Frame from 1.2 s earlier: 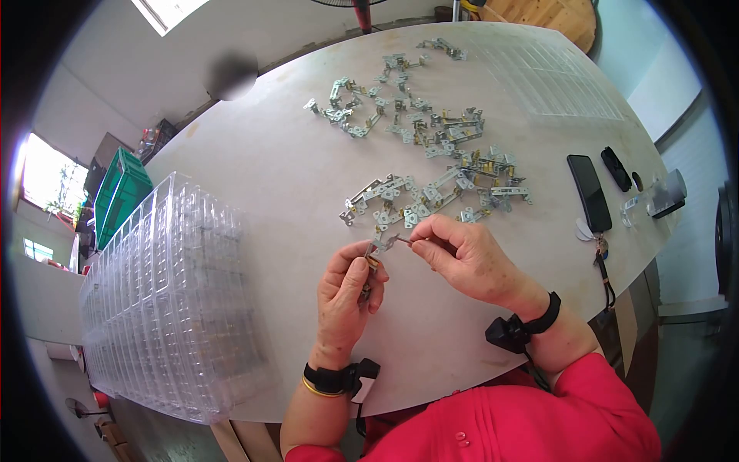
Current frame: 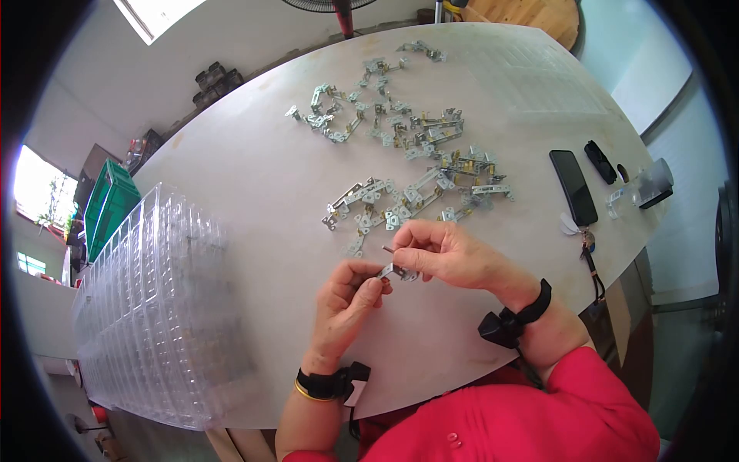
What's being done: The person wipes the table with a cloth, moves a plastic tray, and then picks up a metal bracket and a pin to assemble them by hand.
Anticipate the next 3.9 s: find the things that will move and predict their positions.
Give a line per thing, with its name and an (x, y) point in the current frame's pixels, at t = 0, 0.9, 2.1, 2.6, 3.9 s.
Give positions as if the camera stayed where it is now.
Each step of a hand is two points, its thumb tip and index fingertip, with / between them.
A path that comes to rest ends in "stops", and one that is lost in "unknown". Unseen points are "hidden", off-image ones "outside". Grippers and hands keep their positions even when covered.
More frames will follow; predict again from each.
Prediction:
silver metal bracket with brass studs: (398, 271) (375, 260) (374, 251) (382, 255) (383, 247)
left hand: (375, 280)/(379, 269) (366, 277)/(363, 257) (367, 277)/(358, 258) (376, 281)/(365, 262) (354, 268)/(367, 255)

